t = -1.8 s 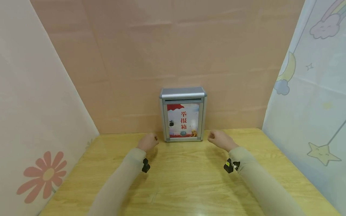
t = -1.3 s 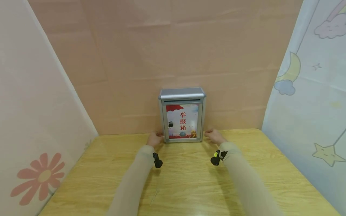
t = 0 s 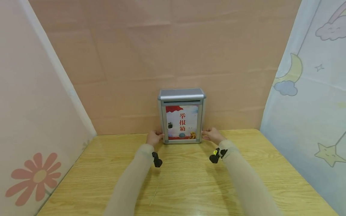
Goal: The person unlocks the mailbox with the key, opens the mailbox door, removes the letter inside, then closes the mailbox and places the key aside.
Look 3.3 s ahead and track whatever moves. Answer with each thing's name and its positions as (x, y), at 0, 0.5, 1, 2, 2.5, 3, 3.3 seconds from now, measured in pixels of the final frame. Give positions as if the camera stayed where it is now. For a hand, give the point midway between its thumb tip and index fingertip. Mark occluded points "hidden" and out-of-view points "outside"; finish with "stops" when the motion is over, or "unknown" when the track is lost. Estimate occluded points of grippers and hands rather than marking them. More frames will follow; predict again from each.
right hand: (206, 133) (206, 133) (205, 133) (206, 133) (206, 133) (206, 133) (201, 142)

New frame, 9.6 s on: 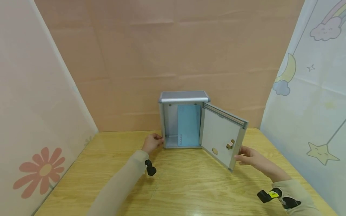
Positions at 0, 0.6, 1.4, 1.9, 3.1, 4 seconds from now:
light blue envelope: (189, 125) (189, 125) (190, 125) (189, 127) (143, 135) (149, 156)
left hand: (165, 141) (170, 130) (182, 123) (182, 127) (136, 130) (141, 151)

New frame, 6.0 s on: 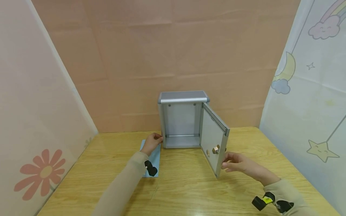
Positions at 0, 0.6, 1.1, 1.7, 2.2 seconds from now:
small black-headed key: hidden (213, 152) (195, 150) (177, 141) (172, 133)
right hand: (227, 165) (216, 153) (197, 153) (181, 143) (175, 134)

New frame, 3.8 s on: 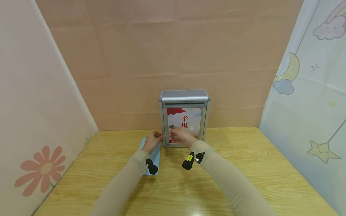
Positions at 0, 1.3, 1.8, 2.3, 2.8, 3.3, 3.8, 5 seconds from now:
small black-headed key: (171, 128) (171, 129) (171, 130) (170, 130) (170, 130) (170, 131) (174, 135) (205, 158)
right hand: (171, 132) (171, 131) (172, 131) (171, 132) (171, 133) (172, 132) (176, 138) (210, 162)

